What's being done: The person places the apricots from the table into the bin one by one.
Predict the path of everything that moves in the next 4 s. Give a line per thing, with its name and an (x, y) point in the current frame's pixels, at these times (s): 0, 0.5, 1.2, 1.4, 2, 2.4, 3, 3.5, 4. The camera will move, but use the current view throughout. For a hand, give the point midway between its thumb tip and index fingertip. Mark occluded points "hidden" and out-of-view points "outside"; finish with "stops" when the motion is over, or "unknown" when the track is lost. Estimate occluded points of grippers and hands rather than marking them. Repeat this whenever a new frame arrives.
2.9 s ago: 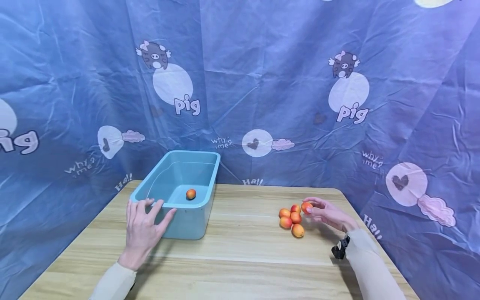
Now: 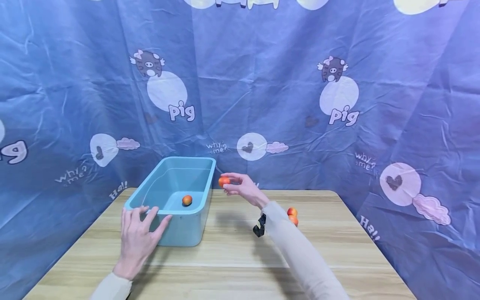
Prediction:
red-orange apricot: (224, 182) (209, 174) (194, 169) (193, 170) (197, 169) (197, 168) (203, 190) stops
right hand: (226, 183) (210, 173) (195, 169) (193, 171) (197, 170) (198, 168) (201, 167) (204, 171) (215, 179)

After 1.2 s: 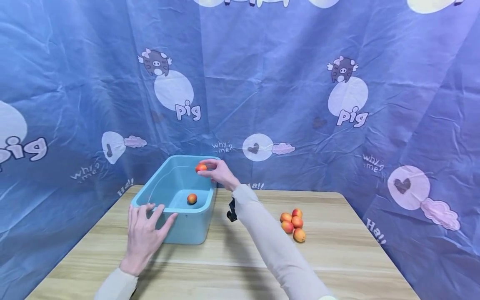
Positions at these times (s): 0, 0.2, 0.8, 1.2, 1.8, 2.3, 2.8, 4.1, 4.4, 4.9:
red-orange apricot: (201, 169) (200, 171) (203, 170) (204, 169) (210, 190) stops
right hand: (202, 169) (199, 171) (203, 170) (204, 168) (207, 167) (211, 171) (221, 179) (261, 196) (276, 197) (293, 204)

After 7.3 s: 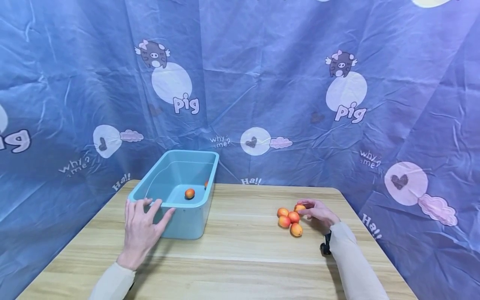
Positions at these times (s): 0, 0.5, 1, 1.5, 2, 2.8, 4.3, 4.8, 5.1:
yellow-red apricot: (300, 209) (301, 203) (296, 196) (289, 193) (285, 193) (267, 191) (231, 176) (216, 167) (205, 164)
right hand: (303, 212) (305, 204) (298, 197) (291, 197) (287, 196) (270, 192) (233, 176) (217, 166) (206, 164)

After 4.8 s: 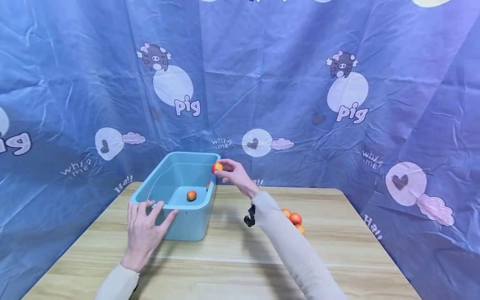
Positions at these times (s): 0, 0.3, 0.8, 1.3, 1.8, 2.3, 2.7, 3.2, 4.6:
yellow-red apricot: (217, 169) (206, 166) (194, 168) (190, 171) (189, 172) (195, 185) stops
right hand: (219, 169) (207, 166) (194, 168) (190, 172) (190, 172) (192, 171) (195, 169) (206, 172) (255, 189)

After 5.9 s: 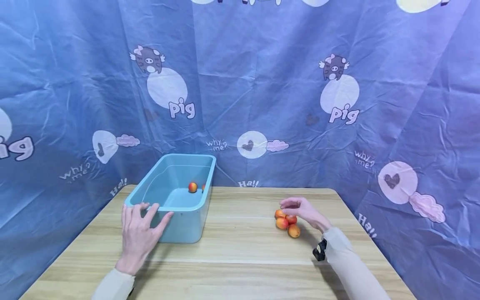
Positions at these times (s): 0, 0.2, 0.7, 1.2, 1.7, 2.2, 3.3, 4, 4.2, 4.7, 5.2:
red-orange apricot: (291, 218) (291, 218) (291, 219) (295, 219) (296, 217) (293, 208) (278, 200) (262, 194) (255, 193) (241, 190) (232, 185)
right hand: (288, 210) (292, 212) (296, 219) (297, 222) (299, 218) (296, 209) (282, 202) (265, 196) (257, 195) (244, 190) (234, 186)

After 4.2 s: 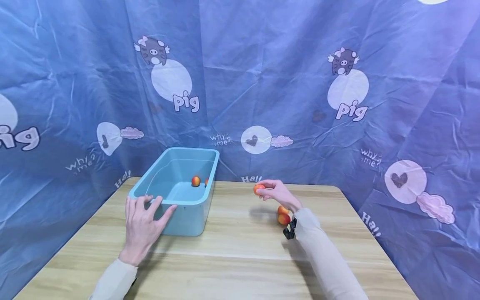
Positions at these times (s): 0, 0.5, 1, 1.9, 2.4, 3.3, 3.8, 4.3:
red-orange apricot: (259, 189) (246, 186) (237, 182) (222, 174) (211, 164) (186, 165) (176, 194) (176, 194)
right hand: (261, 191) (247, 186) (238, 181) (219, 171) (206, 162) (193, 165) (197, 163) (197, 165)

